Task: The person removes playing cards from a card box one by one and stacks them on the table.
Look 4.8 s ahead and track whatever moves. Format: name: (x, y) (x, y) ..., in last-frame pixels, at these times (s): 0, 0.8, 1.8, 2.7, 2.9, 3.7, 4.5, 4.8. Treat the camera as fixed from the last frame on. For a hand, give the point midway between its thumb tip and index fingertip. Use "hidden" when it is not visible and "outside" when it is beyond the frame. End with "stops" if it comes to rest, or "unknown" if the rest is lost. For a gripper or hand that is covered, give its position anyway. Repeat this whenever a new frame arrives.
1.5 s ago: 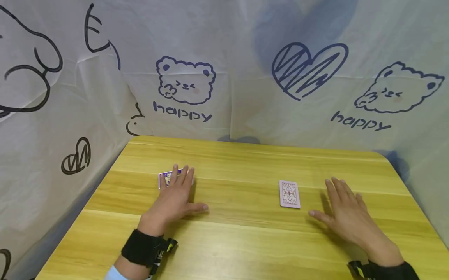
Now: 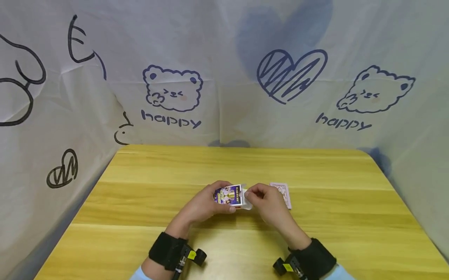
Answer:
purple and white card box: (229, 195) (231, 195) (235, 205) (231, 202) stops
red-patterned playing card: hidden hidden hidden (243, 195) (242, 196) (245, 189) (284, 193) (283, 194)
left hand: (232, 193) (234, 194) (234, 203) (229, 200) (231, 202) (228, 200) (225, 203) (225, 203)
right hand: (245, 191) (245, 193) (244, 203) (246, 198) (244, 199) (255, 183) (283, 179) (282, 181)

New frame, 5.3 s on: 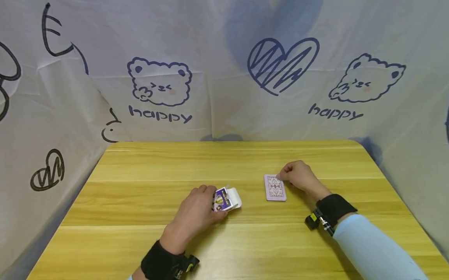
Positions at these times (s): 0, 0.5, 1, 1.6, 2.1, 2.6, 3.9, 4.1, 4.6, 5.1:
red-patterned playing card: hidden hidden hidden hidden hidden hidden (228, 186) (229, 187) (235, 184) (282, 185)
right hand: (276, 175) (275, 175) (274, 175) (261, 167) (232, 190) (232, 193) (236, 186) (236, 188) (248, 177) (282, 170)

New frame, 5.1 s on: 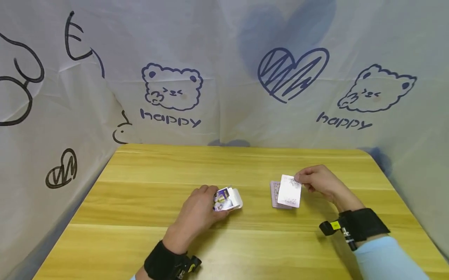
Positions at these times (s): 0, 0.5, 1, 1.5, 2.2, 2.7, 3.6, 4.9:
red-patterned playing card: (290, 191) (285, 193) (282, 194) (282, 195) (282, 200) stops
red-patterned playing card: hidden hidden hidden hidden hidden hidden (236, 194) (277, 186)
right hand: (289, 177) (281, 179) (280, 180) (280, 180) (264, 179) (239, 202) (240, 195) (280, 173)

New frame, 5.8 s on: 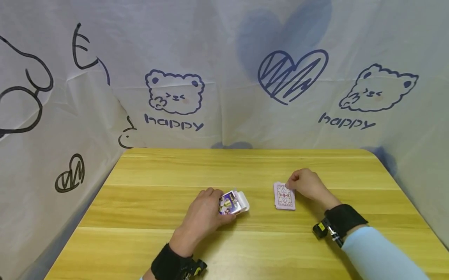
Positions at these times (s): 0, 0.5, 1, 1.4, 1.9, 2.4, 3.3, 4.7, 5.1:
red-patterned playing card: hidden hidden hidden hidden hidden hidden (241, 194) (290, 191) (286, 197)
right hand: (283, 183) (282, 182) (278, 183) (275, 186) (266, 180) (242, 201) (247, 197) (288, 177) (284, 182)

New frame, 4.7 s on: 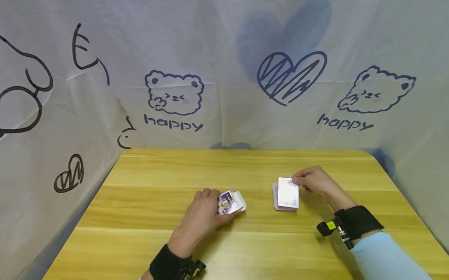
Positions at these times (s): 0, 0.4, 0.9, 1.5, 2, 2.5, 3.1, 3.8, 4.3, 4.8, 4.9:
red-patterned playing card: hidden hidden hidden hidden hidden hidden (243, 201) (243, 195) (267, 186) (285, 195) (284, 195)
right hand: (286, 178) (283, 182) (280, 183) (282, 181) (252, 191) (242, 206) (245, 202) (250, 193) (275, 176) (282, 180) (282, 180)

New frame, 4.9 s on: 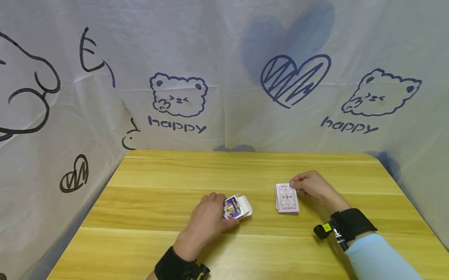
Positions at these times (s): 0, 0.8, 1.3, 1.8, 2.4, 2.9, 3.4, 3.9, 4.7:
red-patterned playing card: hidden hidden hidden hidden hidden hidden (246, 204) (244, 197) (266, 186)
right hand: (285, 183) (284, 185) (282, 182) (249, 200) (245, 209) (246, 210) (249, 202) (250, 199) (276, 179)

